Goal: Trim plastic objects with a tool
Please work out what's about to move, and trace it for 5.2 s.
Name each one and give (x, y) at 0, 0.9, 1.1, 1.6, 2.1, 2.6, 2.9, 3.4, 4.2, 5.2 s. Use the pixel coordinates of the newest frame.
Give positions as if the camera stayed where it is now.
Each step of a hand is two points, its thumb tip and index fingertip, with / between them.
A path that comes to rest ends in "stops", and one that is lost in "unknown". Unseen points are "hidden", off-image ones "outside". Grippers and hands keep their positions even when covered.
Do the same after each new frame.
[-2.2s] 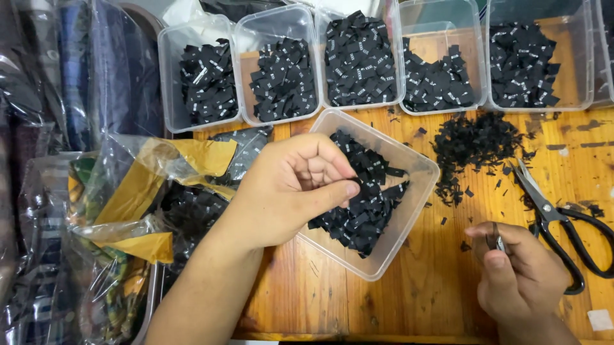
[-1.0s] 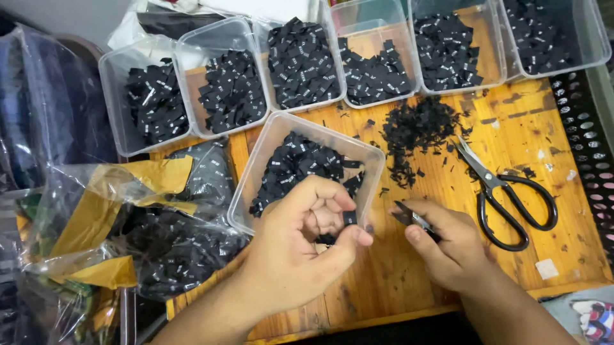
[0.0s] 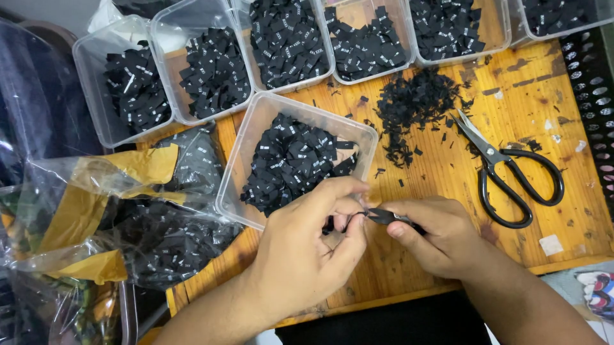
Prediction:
small black thread snips: (389, 218) (391, 219) (391, 219) (392, 219) (411, 211) (422, 218) (421, 210) (427, 212) (432, 212) (394, 215)
small black size label: (365, 213) (369, 215) (370, 215) (370, 215) (375, 218) (391, 221) (393, 221) (397, 222) (392, 214) (380, 209)
left hand: (357, 220)/(365, 190) (367, 220)/(371, 192) (364, 220)/(370, 191) (367, 223)/(370, 191) (372, 219)/(382, 211) (381, 224)/(385, 219) (379, 221)/(395, 212) (389, 227)/(393, 224) (390, 220)/(395, 212) (378, 215)/(381, 212)
right hand: (393, 228)/(377, 211) (394, 229)/(376, 216) (393, 228)/(376, 216) (395, 229)/(380, 218) (411, 221)/(393, 204) (403, 234)/(389, 208) (400, 227)/(399, 225) (397, 227)/(396, 220) (402, 221)/(397, 203) (402, 228)/(383, 220)

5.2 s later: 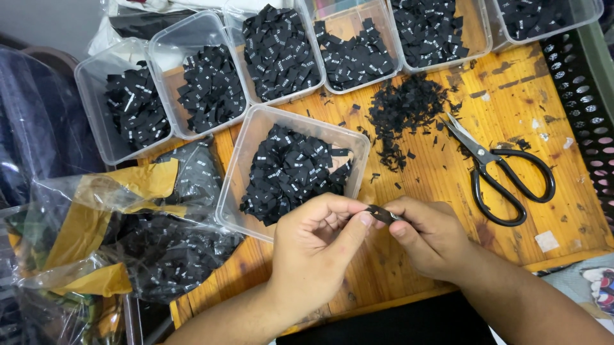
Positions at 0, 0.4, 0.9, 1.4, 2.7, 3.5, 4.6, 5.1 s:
small black thread snips: (387, 216) (387, 217) (386, 216) (436, 197) (432, 211) (446, 218) stops
left hand: (369, 216)/(372, 213) (369, 218)/(371, 214) (370, 219)/(370, 216) (304, 178)/(314, 192) (235, 211)/(267, 212) (281, 214)/(299, 223) (284, 215)/(298, 217) (293, 207)/(289, 217)
right hand: (394, 228)/(377, 221) (396, 228)/(378, 223) (394, 228)/(380, 225) (446, 202)/(428, 193) (448, 230)/(418, 201) (451, 238)/(428, 207) (451, 244)/(427, 210) (448, 240)/(423, 208)

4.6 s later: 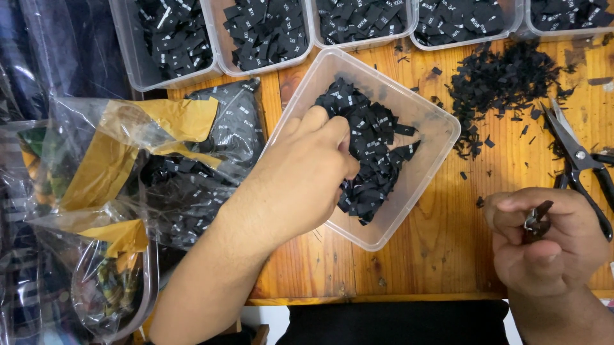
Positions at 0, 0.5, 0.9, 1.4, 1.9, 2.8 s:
small black thread snips: (536, 220) (530, 219) (523, 216) (516, 214) (486, 217) (475, 211)
small black size label: hidden hidden hidden hidden (425, 186) (445, 189)
left hand: (331, 177)/(345, 182) (345, 171)/(337, 181) (339, 160)/(332, 171) (377, 160)/(384, 159) (421, 195)/(428, 184) (435, 200)/(449, 199)
right hand: (540, 248)/(505, 202) (535, 242)/(498, 199) (526, 239)/(493, 198) (515, 235)/(490, 196) (470, 242)/(468, 200) (471, 224)/(448, 195)

